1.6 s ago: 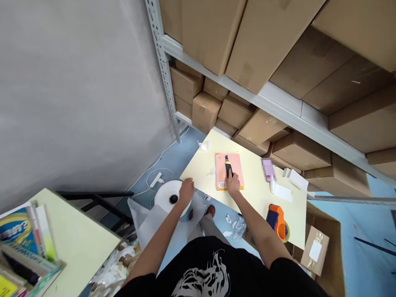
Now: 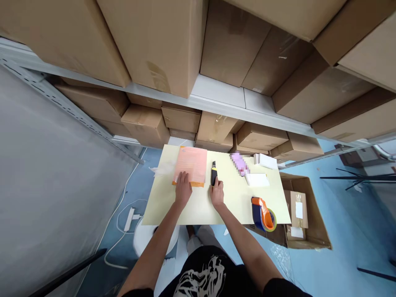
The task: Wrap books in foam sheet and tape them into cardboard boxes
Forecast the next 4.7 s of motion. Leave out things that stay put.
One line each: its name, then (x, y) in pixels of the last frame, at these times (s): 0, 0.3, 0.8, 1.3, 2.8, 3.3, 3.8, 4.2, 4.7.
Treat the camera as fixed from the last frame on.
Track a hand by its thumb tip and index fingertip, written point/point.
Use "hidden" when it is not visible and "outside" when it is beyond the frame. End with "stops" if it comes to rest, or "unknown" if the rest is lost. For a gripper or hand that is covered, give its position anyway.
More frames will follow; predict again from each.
black and yellow utility knife: (213, 174) (214, 176) (230, 179) stops
orange and blue tape dispenser: (263, 214) (263, 214) (260, 208) (260, 200) hidden hidden hidden hidden hidden
left hand: (188, 183)/(189, 174) (197, 202)/(201, 193) (220, 221)/(225, 215) (224, 220)/(227, 212) unknown
right hand: (213, 186)/(215, 176) (212, 188)/(214, 179) (256, 213)/(272, 207) (262, 207)/(266, 196) unknown

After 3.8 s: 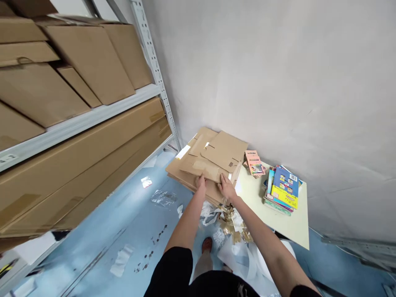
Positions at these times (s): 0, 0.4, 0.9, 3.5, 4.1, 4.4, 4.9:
cardboard box with white label: (207, 163) (167, 147) (197, 170) hidden hidden hidden hidden
left hand: (204, 168)/(204, 168) (161, 160)/(160, 165) (162, 180)/(163, 177) outside outside outside outside
right hand: (219, 184)/(220, 175) (224, 179)/(222, 177) (246, 167)/(246, 161) unknown

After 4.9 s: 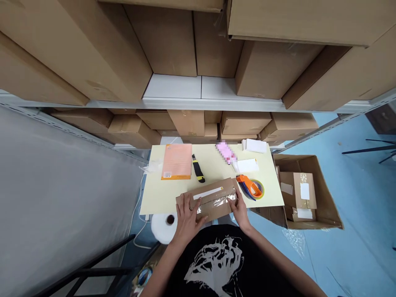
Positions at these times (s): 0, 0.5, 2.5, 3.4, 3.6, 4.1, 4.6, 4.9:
black and yellow utility knife: (198, 169) (198, 169) hidden (192, 122) (188, 95) (195, 82) stops
cardboard box with white label: (209, 200) (209, 195) (208, 197) (206, 197) (206, 196) (207, 189) stops
left hand: (204, 214)/(200, 198) (205, 203)/(203, 189) (202, 202)/(202, 190) (199, 202)/(200, 190) (199, 201)/(200, 189) (203, 195)/(202, 183) stops
right hand: (230, 198)/(234, 188) (238, 189)/(237, 186) unknown

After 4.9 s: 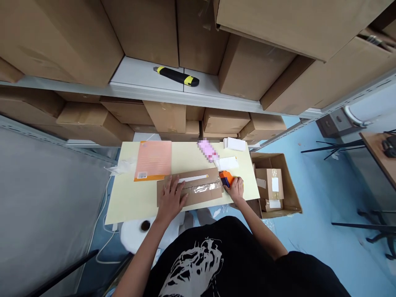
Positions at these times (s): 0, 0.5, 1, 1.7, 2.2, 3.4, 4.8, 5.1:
orange and blue tape dispenser: (228, 180) (233, 182) (219, 195) (208, 191) (207, 191) (195, 182) (192, 177) (192, 172)
cardboard box with white label: (190, 187) (189, 187) (188, 190) (181, 197) (180, 197) (193, 200) stops
left hand: (186, 194)/(184, 182) (186, 194)/(184, 182) (184, 193)/(184, 185) (183, 195)/(187, 193) (184, 195)/(187, 198) (170, 180)/(169, 188) (165, 181)/(168, 186) (168, 179)/(172, 182)
right hand: (226, 185)/(232, 178) (232, 193)/(238, 178) (222, 208)/(217, 188) (210, 204)/(203, 186) (209, 204)/(203, 185) (206, 191)/(204, 174) (202, 187)/(195, 172) (202, 181)/(199, 164)

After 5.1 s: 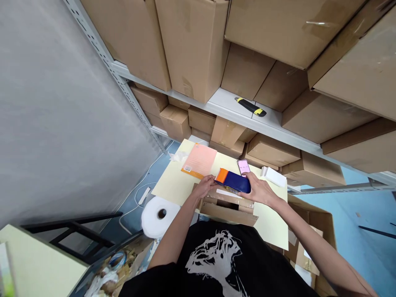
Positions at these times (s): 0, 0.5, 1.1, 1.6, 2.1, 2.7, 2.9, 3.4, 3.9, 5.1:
orange and blue tape dispenser: (233, 181) (245, 183) (250, 186) (243, 199) (233, 197) (230, 197) (229, 196) (227, 194) (246, 197) (273, 207)
cardboard box with white label: (226, 207) (226, 207) (226, 207) (221, 203) (221, 200) (224, 205) (224, 204) (223, 202) (226, 202) (233, 201)
left hand: (217, 177)/(215, 181) (218, 175)/(217, 181) (216, 176)/(213, 182) (208, 186)/(206, 191) (204, 187)/(204, 191) (204, 195)/(204, 201) (206, 197)/(205, 201) (215, 213)/(212, 180) (214, 207)/(216, 181) (217, 200)/(209, 184)
right hand: (242, 192)/(243, 176) (251, 193)/(250, 179) (256, 198)/(255, 179) (254, 208)/(247, 185) (238, 205)/(234, 188) (241, 202)/(229, 187) (240, 202)/(228, 187) (239, 201)/(227, 184) (255, 208)/(246, 190) (281, 213)/(273, 198)

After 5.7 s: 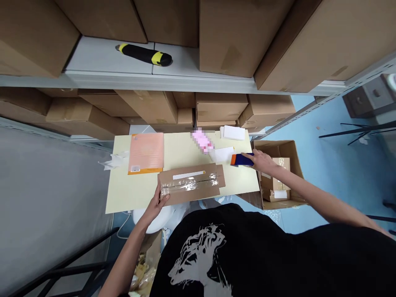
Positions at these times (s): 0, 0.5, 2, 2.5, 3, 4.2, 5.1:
pink book with orange edge: (146, 153) (146, 153) (146, 153) (146, 153) (147, 154) (95, 152) (176, 187)
orange and blue tape dispenser: (243, 159) (243, 165) (235, 172) stops
cardboard box with white label: (191, 183) hidden (175, 190) (175, 190) (175, 190) (175, 193) (170, 187)
smartphone with pink screen: (202, 141) (202, 141) (200, 143) (201, 143) (189, 142) (194, 144) (194, 144)
translucent white foam sheet: (118, 160) (118, 160) (118, 160) (118, 160) (121, 159) (73, 153) (173, 179)
right hand: (248, 164)/(243, 155) (239, 177)/(240, 164) (200, 147)/(199, 144) (184, 141)/(180, 142) (179, 150)/(178, 148) (181, 168)/(181, 169) (179, 157)/(187, 160)

